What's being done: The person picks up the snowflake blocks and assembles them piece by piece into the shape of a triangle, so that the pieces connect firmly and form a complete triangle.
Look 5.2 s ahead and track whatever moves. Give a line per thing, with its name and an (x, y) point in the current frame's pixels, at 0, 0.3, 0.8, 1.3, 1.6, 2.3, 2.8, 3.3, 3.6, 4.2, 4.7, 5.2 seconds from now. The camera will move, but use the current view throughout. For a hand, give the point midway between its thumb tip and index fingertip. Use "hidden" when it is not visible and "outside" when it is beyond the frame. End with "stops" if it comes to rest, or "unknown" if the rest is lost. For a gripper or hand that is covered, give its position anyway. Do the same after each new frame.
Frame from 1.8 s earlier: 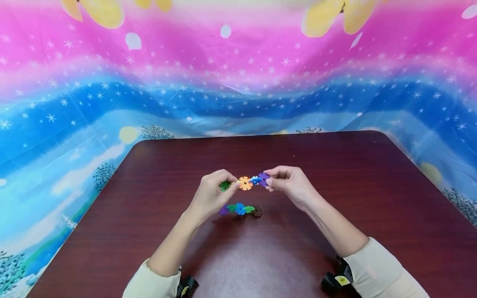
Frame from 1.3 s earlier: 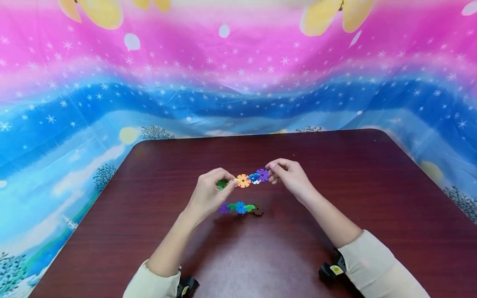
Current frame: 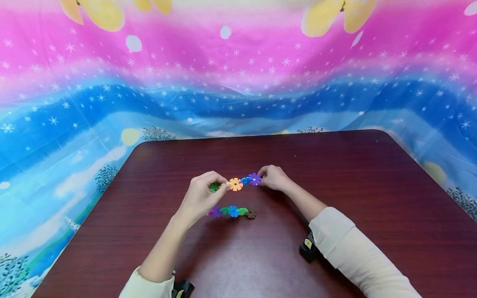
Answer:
white snowflake block: hidden hidden hidden (263, 183) (267, 181) (272, 183) (274, 181) (277, 178) (278, 177) (274, 181) stops
right hand: (263, 180) (260, 180) (262, 183) (268, 182) (272, 181) (277, 183) (281, 183) (283, 179) (283, 177) (278, 181) stops

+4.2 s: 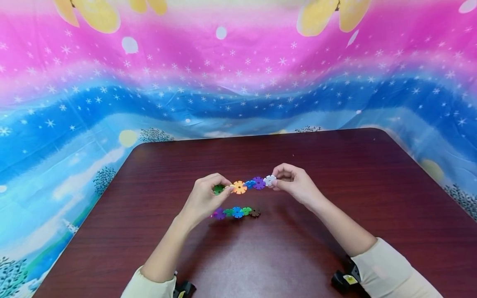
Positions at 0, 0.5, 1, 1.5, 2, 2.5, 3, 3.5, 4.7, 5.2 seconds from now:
multicolored snowflake block assembly: (238, 198) (238, 198) (238, 198) (238, 198) (243, 198) (245, 198) (245, 196) (252, 189) (247, 193) (251, 195)
white snowflake block: (271, 180) (270, 182) (270, 181) (269, 180) (270, 175) (263, 172) (257, 168) (252, 155) (250, 155) (256, 159)
left hand: (235, 191) (235, 191) (235, 191) (236, 189) (238, 191) (263, 178) (261, 178) (258, 164) (254, 164) (260, 169)
right hand: (275, 180) (275, 182) (274, 183) (272, 182) (272, 175) (265, 172) (276, 167) (297, 179) (273, 184) (265, 184)

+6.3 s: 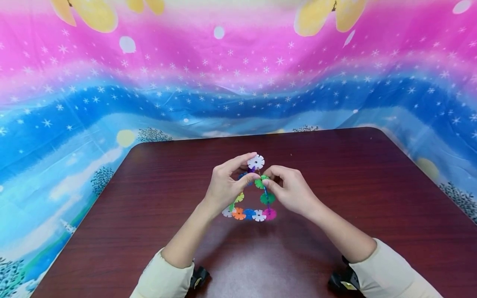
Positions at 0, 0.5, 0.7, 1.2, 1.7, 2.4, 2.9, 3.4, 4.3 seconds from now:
multicolored snowflake block assembly: (251, 195) (252, 198) (253, 197) (251, 191) (248, 188) (249, 187) (257, 181) (262, 176) (264, 191)
white snowflake block: (256, 162) (254, 163) (252, 161) (248, 156) (244, 153) (245, 152) (256, 144) (262, 139) (260, 165)
left hand: (260, 166) (258, 167) (256, 165) (251, 158) (248, 156) (249, 154) (237, 158) (247, 177) (248, 192)
right hand: (264, 183) (264, 183) (263, 181) (265, 179) (268, 188) (269, 188) (278, 182) (282, 177) (281, 188)

